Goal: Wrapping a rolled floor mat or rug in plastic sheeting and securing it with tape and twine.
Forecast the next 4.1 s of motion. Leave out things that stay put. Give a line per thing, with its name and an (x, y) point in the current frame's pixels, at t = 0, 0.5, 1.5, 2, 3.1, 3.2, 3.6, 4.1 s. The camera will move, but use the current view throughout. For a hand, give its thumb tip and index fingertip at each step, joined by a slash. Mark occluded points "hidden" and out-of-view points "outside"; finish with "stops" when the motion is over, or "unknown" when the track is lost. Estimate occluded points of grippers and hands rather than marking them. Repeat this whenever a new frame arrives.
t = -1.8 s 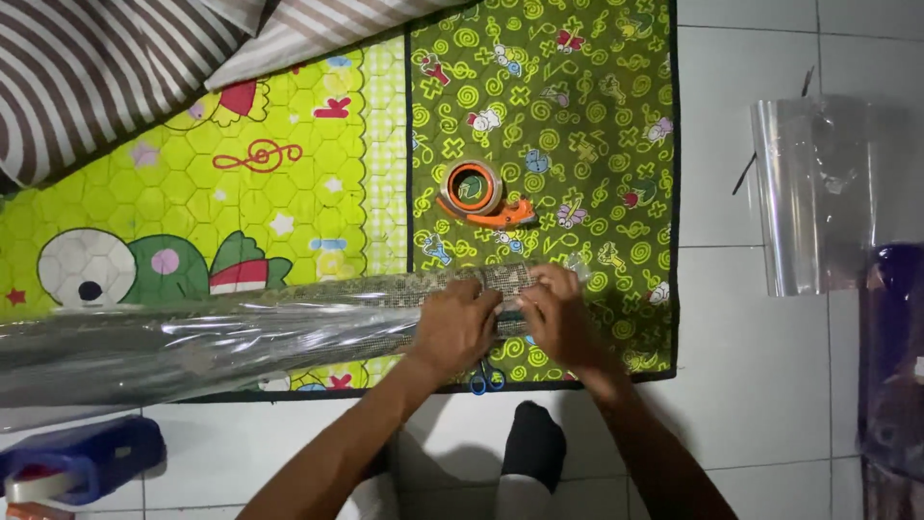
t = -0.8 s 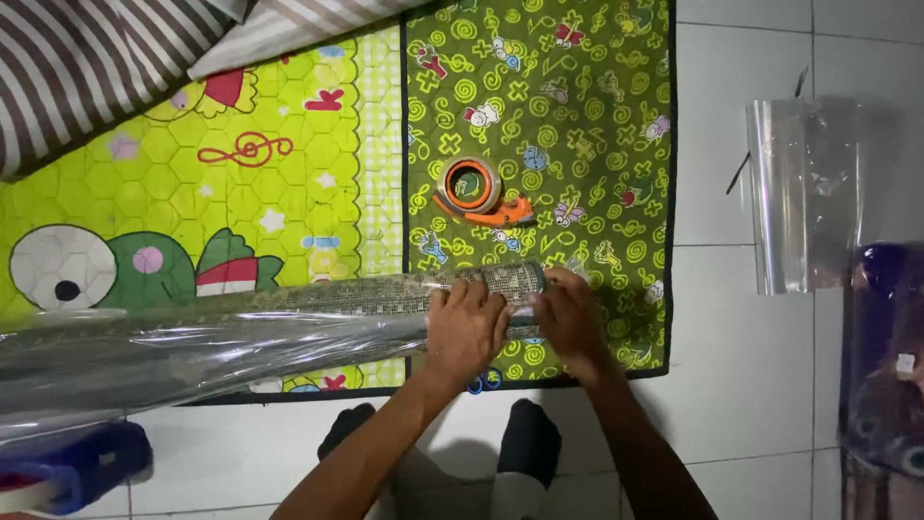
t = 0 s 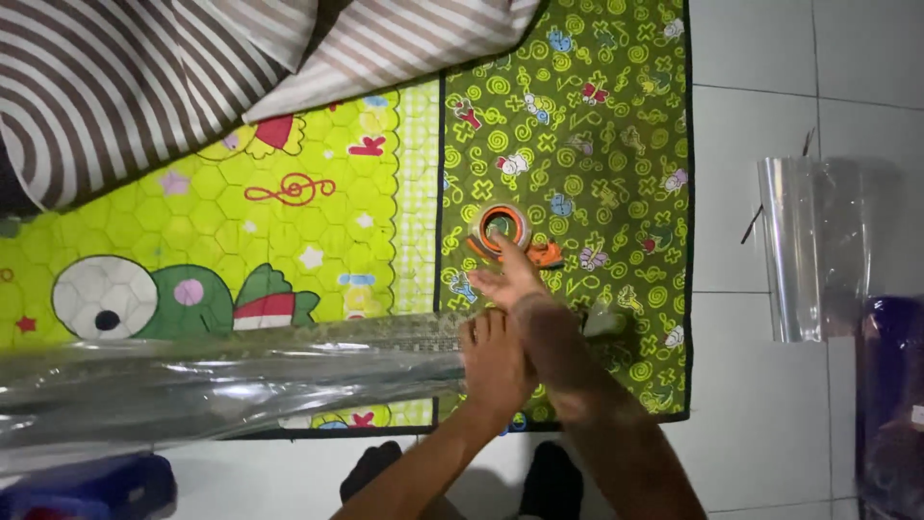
rolled rug in clear plastic: (282, 376) (276, 376) (306, 365) (300, 364) (367, 343) (359, 346) (362, 338) (337, 331)
orange tape dispenser: (510, 238) (555, 252) (572, 305) (581, 353) (589, 386) (587, 386) (592, 397) (586, 428)
left hand: (528, 354)/(511, 314) (541, 362)/(521, 321) (539, 339)/(523, 307) (555, 351)/(541, 317) (581, 336)/(564, 291) (581, 332)/(561, 293) (575, 311)/(557, 283) (570, 294)/(534, 298)
right hand: (489, 232)/(492, 256) (568, 272)/(554, 236) (562, 277)/(556, 278) (568, 329)/(570, 325) (553, 428)/(579, 386) (552, 426)/(576, 384) (561, 448)/(582, 409) (557, 445)/(562, 431)

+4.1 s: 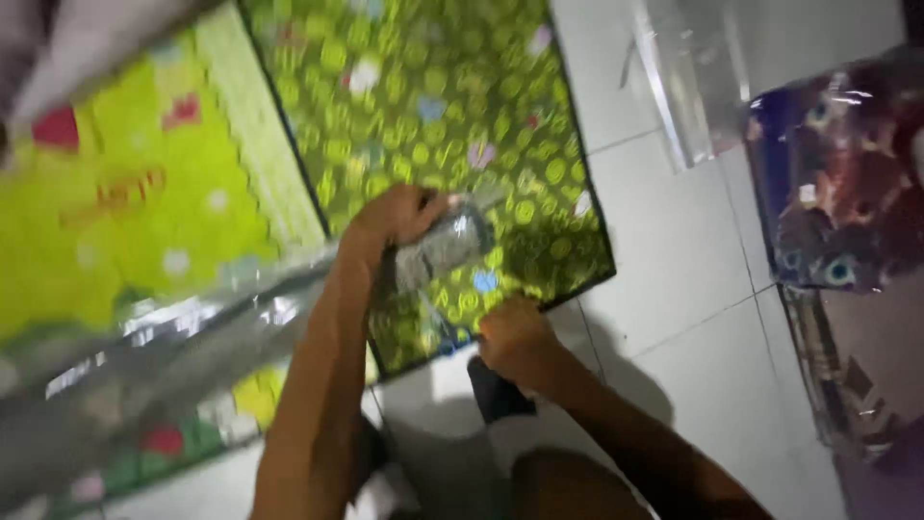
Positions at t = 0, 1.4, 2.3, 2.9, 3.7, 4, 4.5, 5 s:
rolled rug in clear plastic: (224, 329) (205, 376) (236, 368) (231, 378) (239, 367) (233, 372) (235, 338) (240, 352)
orange tape dispenser: (494, 324) (547, 282) stops
left hand: (453, 203)/(427, 220) (372, 327)/(330, 284) (392, 299)/(374, 299) (403, 316)/(396, 296) (396, 298)/(380, 299) (410, 311)/(395, 302) (392, 252)/(382, 259) (396, 271)/(388, 269)
right hand: (485, 348)/(486, 334) (481, 279)/(485, 226) (450, 264)/(459, 263) (454, 282)/(462, 283) (452, 302)/(457, 279) (453, 293)/(448, 282) (436, 230)/(446, 223) (439, 245)/(448, 242)

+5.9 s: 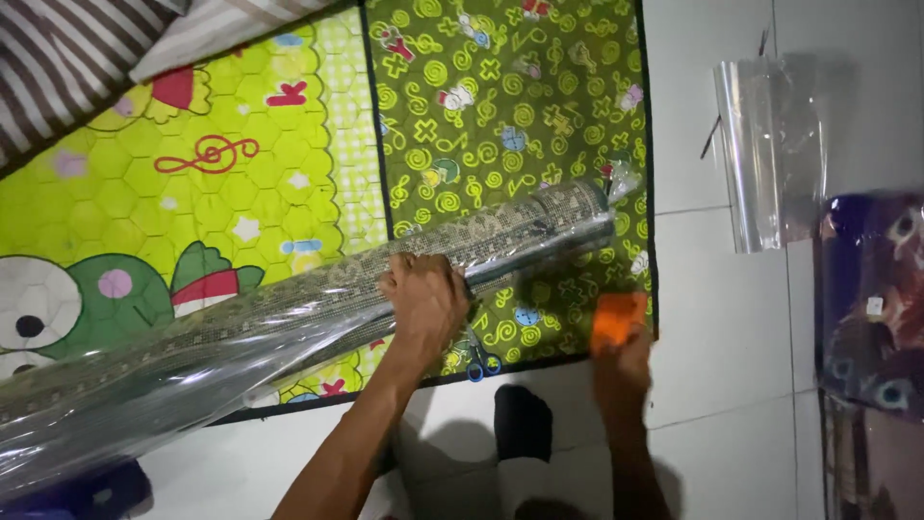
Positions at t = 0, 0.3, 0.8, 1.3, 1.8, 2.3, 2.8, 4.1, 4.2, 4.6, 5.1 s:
rolled rug in clear plastic: (289, 318) (280, 325) (267, 339) (264, 334) (290, 316) (305, 313) (311, 312) (317, 306) (320, 303) (311, 303) (334, 282)
orange tape dispenser: (619, 324) (581, 327) (529, 227) (485, 248) (512, 311) (513, 320) (514, 321) (620, 320) (617, 314) (601, 317) (601, 317)
left hand: (458, 272)/(447, 276) (456, 273)/(443, 273) (452, 285)/(445, 288) (453, 269)/(445, 272) (473, 284)/(441, 276) (458, 266)/(438, 251) (485, 249)/(480, 211) (511, 265)/(519, 197) (513, 285)/(502, 203) (296, 364)/(233, 302) (374, 301)/(359, 268)
right hand: (621, 338)/(634, 306) (614, 321)/(604, 296) (590, 205)/(558, 197) (461, 212)/(477, 222) (505, 339)/(513, 302) (501, 360)/(524, 311) (499, 370)/(523, 324) (589, 331)/(597, 309) (573, 337)/(587, 298) (444, 299)/(431, 222) (504, 283)/(535, 204)

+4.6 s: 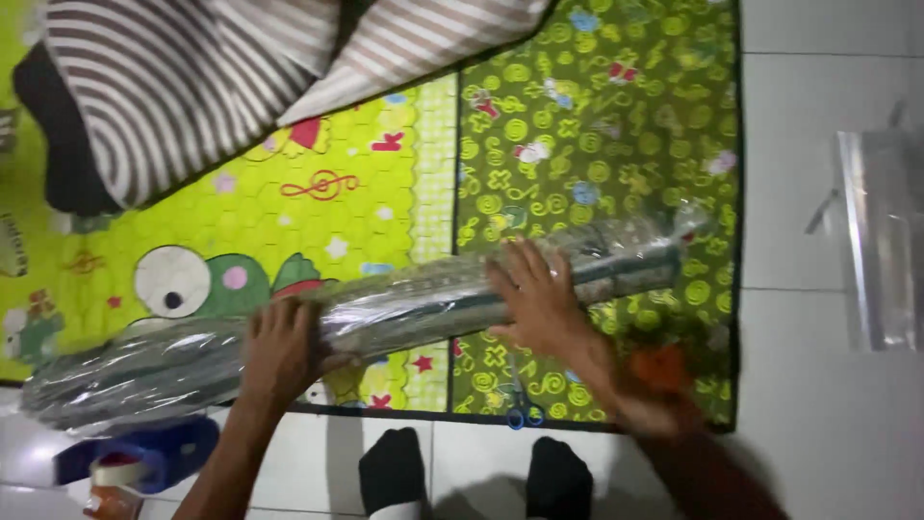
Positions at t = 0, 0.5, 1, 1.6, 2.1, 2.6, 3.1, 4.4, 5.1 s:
rolled rug in clear plastic: (372, 315) (394, 300) (401, 298) (423, 307) (414, 304) (412, 317) (417, 312) (451, 322) (419, 341)
orange tape dispenser: (660, 378) (660, 378) (660, 378) (660, 378) (660, 378) (660, 378) (660, 378) (653, 373) (599, 330)
left hand: (352, 367)/(314, 303) (424, 322)/(416, 291) (435, 315)/(433, 303) (465, 333)/(455, 303) (462, 338)/(455, 318) (469, 320)/(453, 314) (477, 334)/(469, 323) (519, 317)/(507, 308) (514, 328)/(512, 314)
right hand: (490, 333)/(488, 259) (547, 326)/(588, 254) (522, 299)/(531, 301) (513, 327)/(521, 311) (520, 310)/(524, 312) (502, 346)/(514, 310) (506, 328)/(515, 320) (631, 384)/(665, 390) (659, 323)/(613, 308)

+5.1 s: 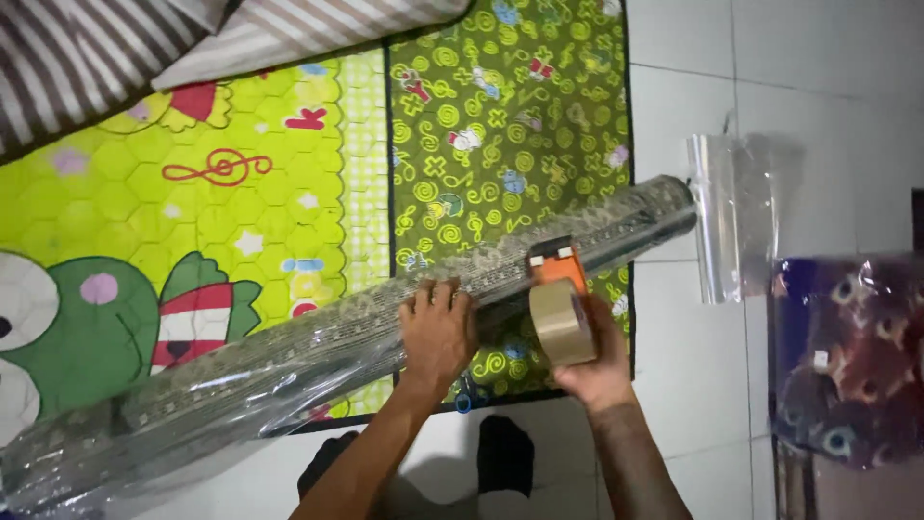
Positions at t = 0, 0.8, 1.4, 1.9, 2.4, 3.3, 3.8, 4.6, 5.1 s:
rolled rug in clear plastic: (368, 335) (393, 319) (387, 318) (385, 320) (403, 311) (386, 302) (396, 301) (413, 308) (432, 312)
orange tape dispenser: (562, 303) (516, 280) (518, 300) (521, 343) (514, 345) (518, 343) (518, 327) (617, 346) (603, 345)
left hand: (467, 310)/(463, 298) (485, 327)/(470, 296) (471, 294)/(462, 285) (465, 291)/(453, 287) (477, 313)/(481, 253) (511, 301)/(475, 229) (513, 305)/(481, 236) (521, 310)/(507, 243) (498, 324)/(493, 262)
right hand: (602, 293)/(560, 283) (479, 253)/(494, 261) (503, 318)/(519, 281) (504, 373)/(527, 336) (498, 379)/(522, 334) (506, 370)/(524, 333) (499, 342)/(517, 302) (596, 366)/(606, 329) (498, 322)/(511, 265)

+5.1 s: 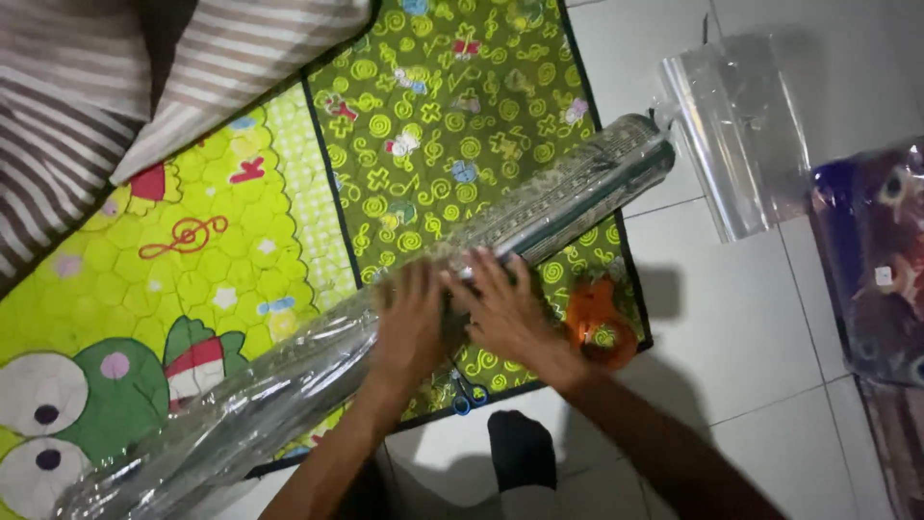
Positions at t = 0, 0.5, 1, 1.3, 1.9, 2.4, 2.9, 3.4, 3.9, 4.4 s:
rolled rug in clear plastic: (383, 326) (386, 304) (378, 317) (389, 311) (394, 303) (405, 304) (398, 311) (403, 308) (396, 316) (400, 307)
left hand: (458, 322)/(434, 263) (285, 407)/(249, 376) (314, 394)/(303, 370) (321, 390)/(310, 366) (325, 379)/(320, 361) (371, 348)/(349, 341) (373, 361)/(349, 357) (376, 366)/(366, 350) (360, 351)/(351, 354) (383, 368)/(363, 342)
right hand: (457, 320)/(452, 262) (473, 284)/(429, 251) (397, 342)/(380, 314) (396, 327)/(385, 319) (383, 327)/(387, 320) (399, 328)/(403, 319) (398, 324)/(414, 319) (409, 342)/(405, 332) (400, 332)/(410, 324) (411, 344)/(412, 324)

